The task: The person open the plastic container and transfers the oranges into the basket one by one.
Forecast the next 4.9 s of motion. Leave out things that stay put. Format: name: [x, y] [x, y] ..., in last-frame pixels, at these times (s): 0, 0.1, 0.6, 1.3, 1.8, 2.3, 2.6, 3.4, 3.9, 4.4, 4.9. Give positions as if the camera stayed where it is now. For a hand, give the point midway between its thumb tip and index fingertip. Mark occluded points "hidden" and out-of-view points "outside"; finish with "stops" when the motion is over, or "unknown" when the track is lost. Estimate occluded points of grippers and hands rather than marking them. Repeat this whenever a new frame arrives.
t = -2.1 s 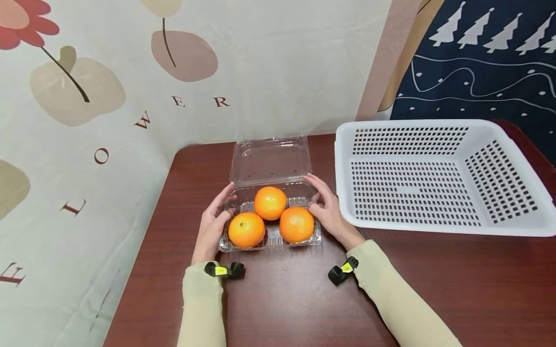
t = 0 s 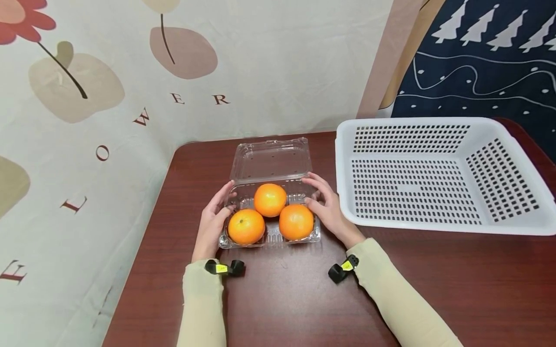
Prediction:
right hand: [297, 191] [297, 190] [297, 190] [293, 191] [288, 193] [283, 198] [280, 203] [274, 214] [273, 218] stops

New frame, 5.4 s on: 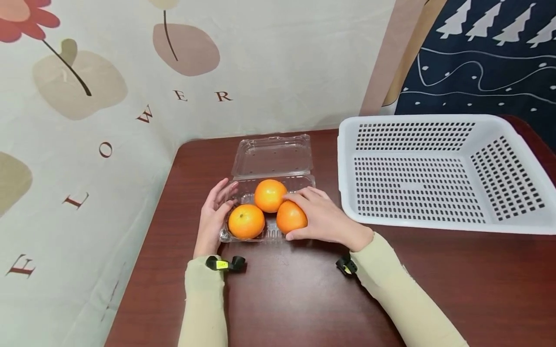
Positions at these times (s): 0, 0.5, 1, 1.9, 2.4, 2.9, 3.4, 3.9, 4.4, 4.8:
orange: [293, 218] [292, 217] [290, 217] [286, 212] [287, 207] stops
right hand: [276, 219] [277, 219] [277, 219] [271, 215] [271, 212] [273, 209] [275, 208] [272, 208] stops

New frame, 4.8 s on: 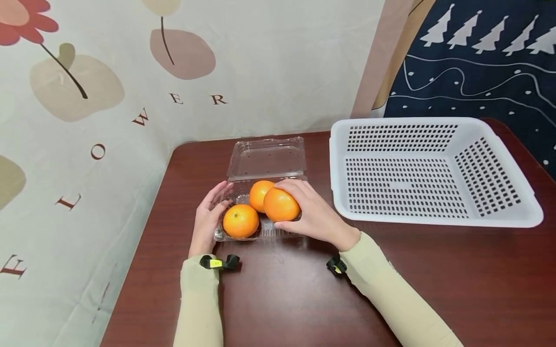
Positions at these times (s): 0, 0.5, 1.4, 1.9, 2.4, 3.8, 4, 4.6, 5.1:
orange: [281, 205] [279, 206] [280, 215] [295, 205] [314, 201] [319, 180] [319, 177] [331, 168] [342, 157]
right hand: [266, 209] [263, 208] [264, 214] [277, 207] [294, 203] [300, 187] [302, 187] [313, 174] [321, 163]

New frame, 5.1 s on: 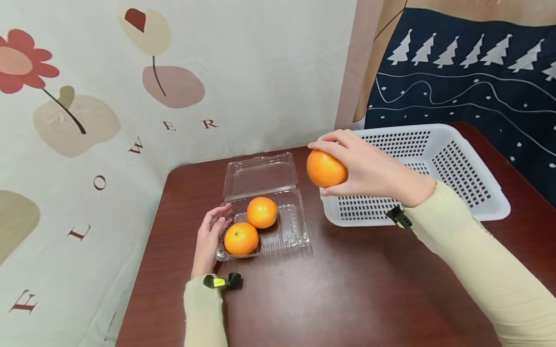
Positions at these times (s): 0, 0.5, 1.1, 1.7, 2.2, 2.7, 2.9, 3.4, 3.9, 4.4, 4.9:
orange: [327, 167] [336, 160] [356, 151] [376, 147] [387, 146] [392, 146] [392, 146] [391, 145] [396, 146] [401, 149] [405, 151]
right hand: [309, 173] [319, 163] [339, 156] [359, 148] [372, 145] [376, 146] [377, 147] [377, 144] [381, 146] [387, 148] [391, 151]

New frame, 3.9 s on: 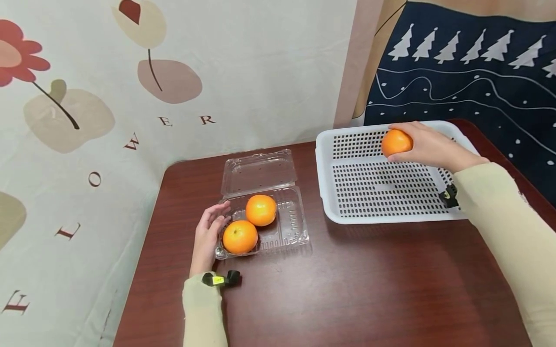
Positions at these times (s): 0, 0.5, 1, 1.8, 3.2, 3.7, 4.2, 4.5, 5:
orange: [397, 144] [401, 146] [406, 148] [407, 153] [409, 158] stops
right hand: [381, 143] [387, 145] [391, 148] [393, 152] [394, 156] stops

